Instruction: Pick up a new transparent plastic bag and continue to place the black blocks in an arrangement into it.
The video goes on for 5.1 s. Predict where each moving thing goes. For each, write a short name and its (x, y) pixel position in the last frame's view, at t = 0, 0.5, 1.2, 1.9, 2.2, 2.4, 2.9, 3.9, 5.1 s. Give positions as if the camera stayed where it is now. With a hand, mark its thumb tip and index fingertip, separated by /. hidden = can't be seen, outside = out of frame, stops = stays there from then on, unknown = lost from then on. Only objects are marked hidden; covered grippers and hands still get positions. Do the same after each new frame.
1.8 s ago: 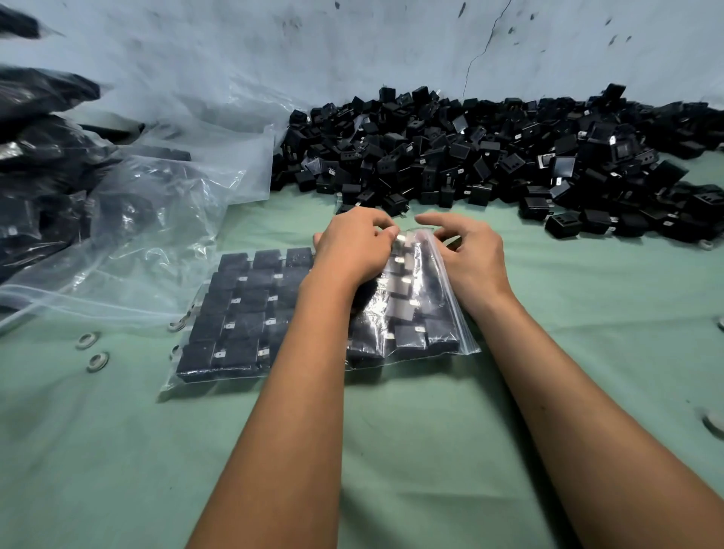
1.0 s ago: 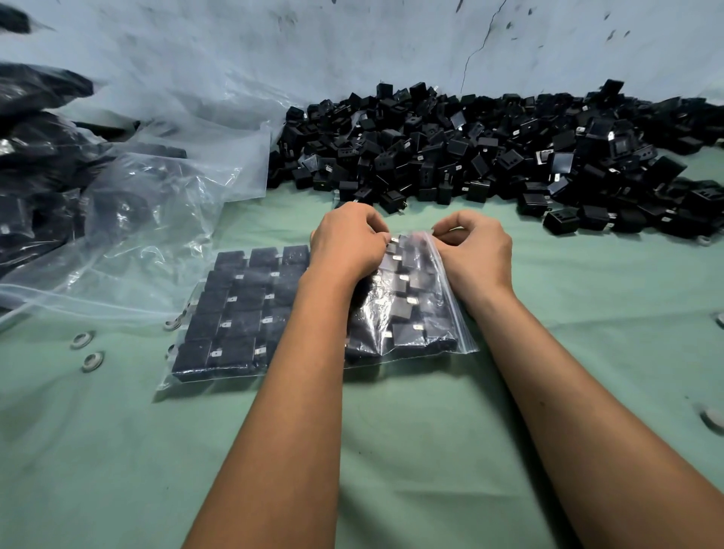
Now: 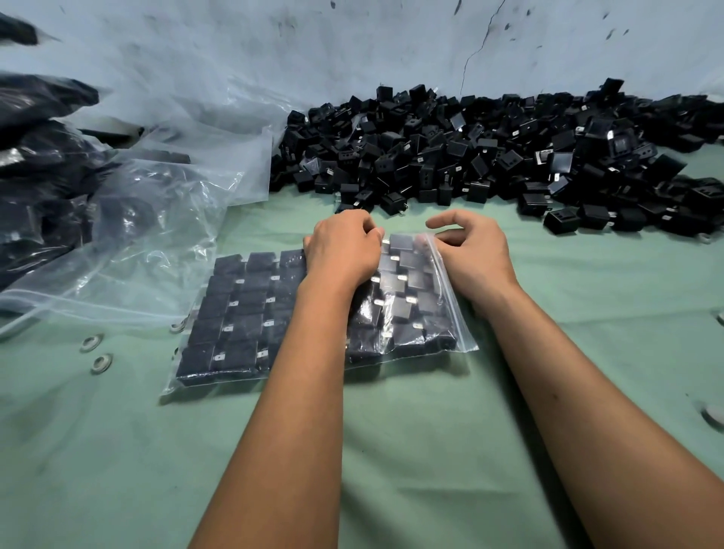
left hand: (375, 223)/(376, 231) (310, 249)/(288, 233) (328, 246)/(304, 223) (376, 265)/(363, 227) (389, 264)/(375, 224) (391, 268)/(375, 228) (392, 271)/(374, 230) (401, 274)/(376, 233) (295, 271)/(260, 242)
right hand: (424, 238)/(428, 224) (416, 240)/(425, 224) (413, 253)/(426, 230) (414, 279)/(429, 245) (442, 287)/(440, 262) (429, 298)/(432, 267) (449, 323)/(434, 290) (442, 326)/(430, 291) (322, 235)/(315, 188)

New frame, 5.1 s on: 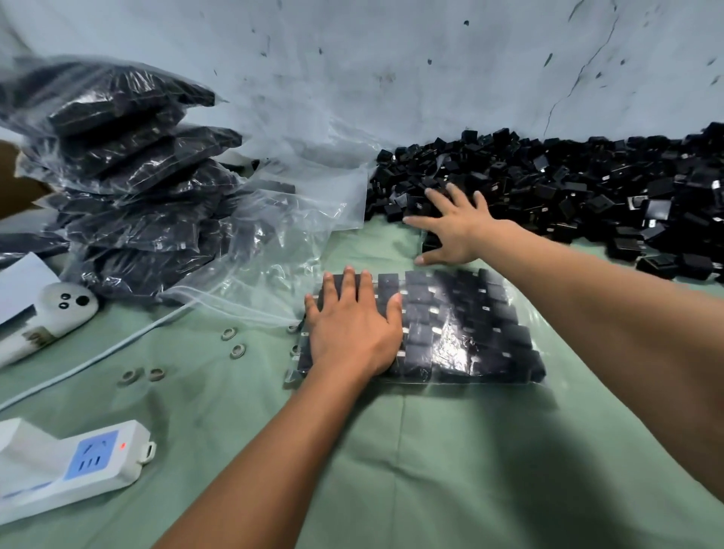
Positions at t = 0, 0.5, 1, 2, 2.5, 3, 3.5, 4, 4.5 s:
black charger block: hidden (507, 238) (543, 258) (541, 301) (540, 297) (536, 275) hidden hidden hidden
black charger block: hidden hidden hidden (534, 268) (534, 268) (533, 269) (531, 270) (530, 271) (536, 300)
left hand: (395, 292)/(363, 265) (394, 292)/(364, 264) (493, 267)/(499, 258) (510, 296)/(528, 291) (512, 290)/(527, 286) (516, 281)/(531, 274) stops
right hand: (412, 263)/(407, 221) (498, 246)/(487, 242) (536, 256)/(542, 224) (545, 255)/(560, 292) (543, 310)/(537, 288) (539, 276)/(540, 262) (520, 262)/(505, 257) (520, 288)/(511, 258) (519, 284)/(537, 274)

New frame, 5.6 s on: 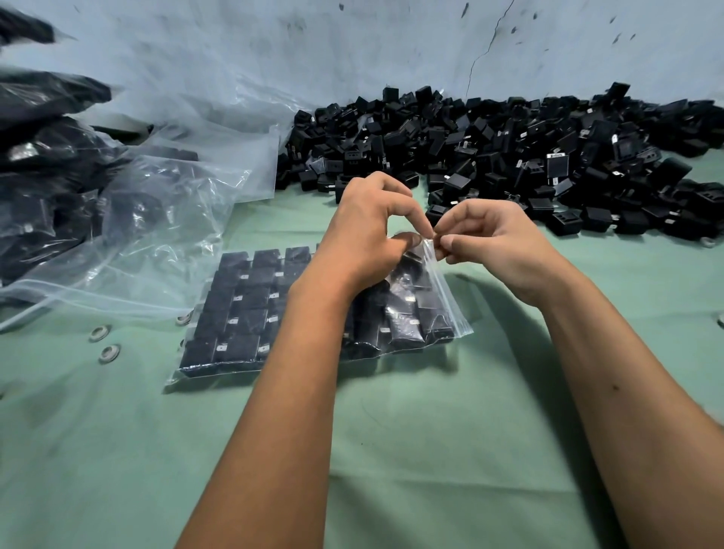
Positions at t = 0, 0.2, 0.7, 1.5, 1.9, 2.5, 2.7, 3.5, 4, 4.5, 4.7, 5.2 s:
black charger block: hidden hidden hidden (455, 241) (439, 237) hidden hidden hidden hidden hidden hidden hidden
black charger block: hidden hidden hidden (436, 215) (436, 215) (436, 215) (436, 215) (436, 215) (436, 224) (450, 224) (437, 228) (458, 236)
right hand: (445, 244)/(437, 235) (433, 238)/(424, 230) (436, 203)/(422, 211) (439, 252)/(448, 234) (425, 261)/(426, 234) (421, 261)/(424, 246) (422, 248)/(416, 241) (449, 235)/(441, 215) (425, 245)/(423, 217) (438, 235)/(459, 231) (446, 246)/(449, 237) (440, 246)/(446, 234)

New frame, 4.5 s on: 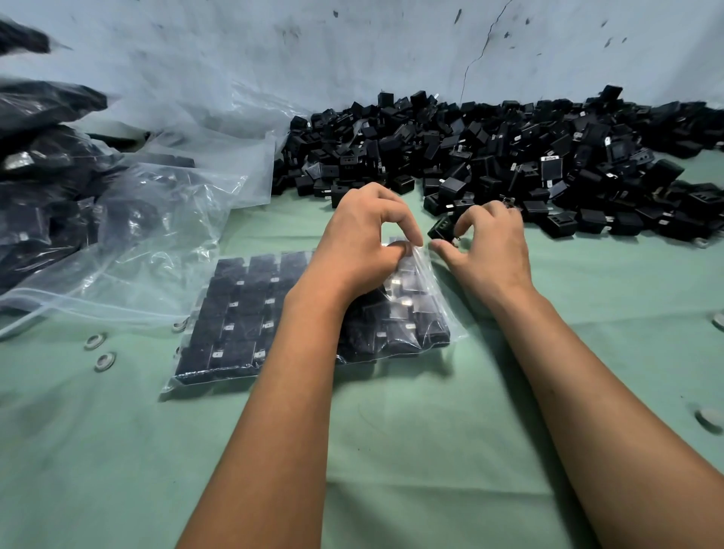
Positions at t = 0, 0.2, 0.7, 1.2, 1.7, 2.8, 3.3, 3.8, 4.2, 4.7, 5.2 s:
black charger block: (445, 228) (432, 232) (453, 239) hidden hidden hidden hidden hidden hidden hidden hidden
left hand: (410, 248)/(423, 242) (408, 250)/(421, 242) (407, 250)/(421, 242) (406, 248)/(420, 242) (407, 248)/(419, 240) (407, 246)/(416, 235) (287, 222)/(286, 227) (350, 257)/(341, 223) (371, 333)/(362, 252) (305, 285)/(296, 252) (270, 282)/(264, 250)
right hand: (434, 239)/(455, 235) (442, 249)/(445, 241) (436, 249)/(441, 238) (419, 256)/(415, 241) (413, 262)/(418, 250) (404, 255)/(400, 235) (446, 318)/(433, 292) (442, 327)/(430, 302) (433, 319)/(427, 296) (433, 321)/(425, 297) (424, 314)/(426, 293)

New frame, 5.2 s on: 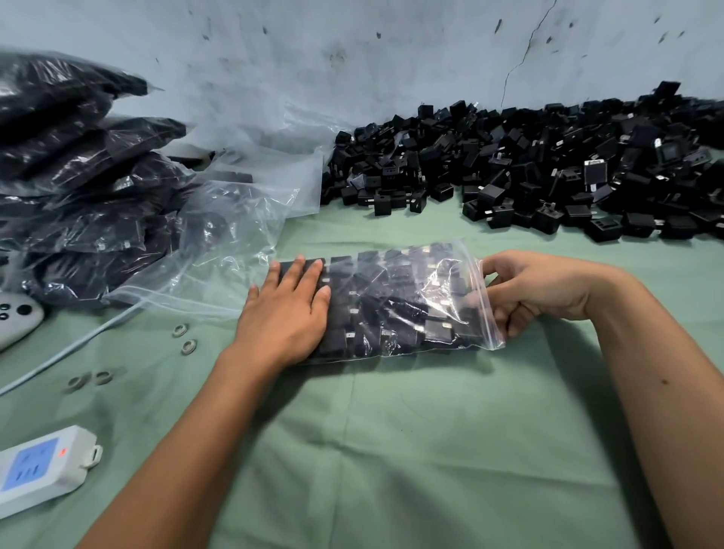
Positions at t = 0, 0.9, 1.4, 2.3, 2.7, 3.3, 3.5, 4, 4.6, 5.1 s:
black charger block: hidden (500, 218) (496, 243) hidden hidden hidden hidden hidden hidden hidden
black charger block: hidden hidden hidden hidden hidden hidden hidden (499, 246) (469, 240) (454, 243)
left hand: (321, 283)/(316, 255) (439, 254)/(496, 234) (446, 264)/(467, 260) (453, 254)/(461, 244) (451, 253)/(460, 244) (450, 251)/(461, 246) (450, 253)/(461, 245) (450, 255)/(462, 246) (447, 254)/(458, 246) (436, 251)/(448, 240)
right hand: (461, 313)/(463, 295) (499, 240)/(517, 210) (483, 255)/(487, 228) (454, 255)/(457, 262) (460, 253)/(451, 250) (480, 252)/(493, 215) (471, 254)/(488, 204) (477, 249)/(488, 234) (479, 228)/(464, 227) (458, 255)/(461, 234)

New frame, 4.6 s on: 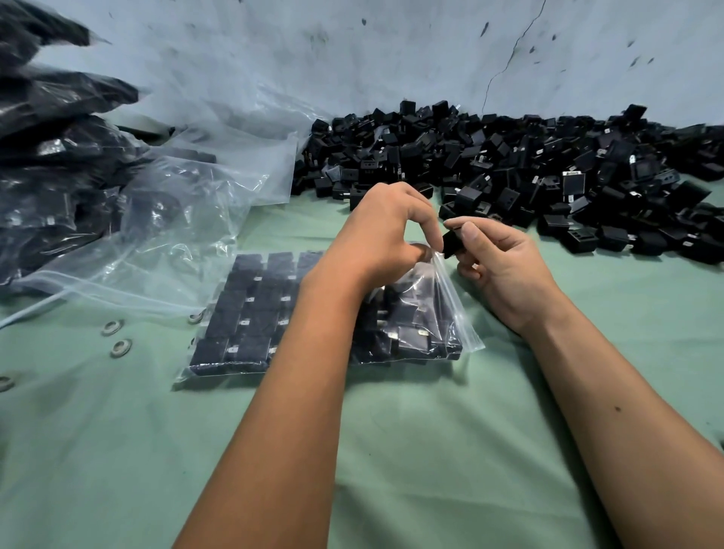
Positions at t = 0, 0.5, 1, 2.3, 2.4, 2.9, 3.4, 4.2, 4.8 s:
black charger block: (452, 242) (437, 244) hidden hidden hidden hidden hidden hidden hidden
left hand: (428, 256)/(441, 248) (416, 252)/(431, 241) (425, 251)/(435, 238) (432, 244)/(443, 235) (431, 245)/(440, 235) (428, 242)/(439, 233) (430, 244)/(441, 235) (424, 245)/(436, 235) (421, 244)/(432, 232)
right hand: (464, 229)/(448, 227) (441, 258)/(444, 235) (432, 268)/(430, 251) (432, 241)/(429, 241) (424, 244)/(419, 243) (467, 234)/(453, 231) (462, 236)/(479, 209) (430, 269)/(428, 238) (445, 232)/(440, 233)

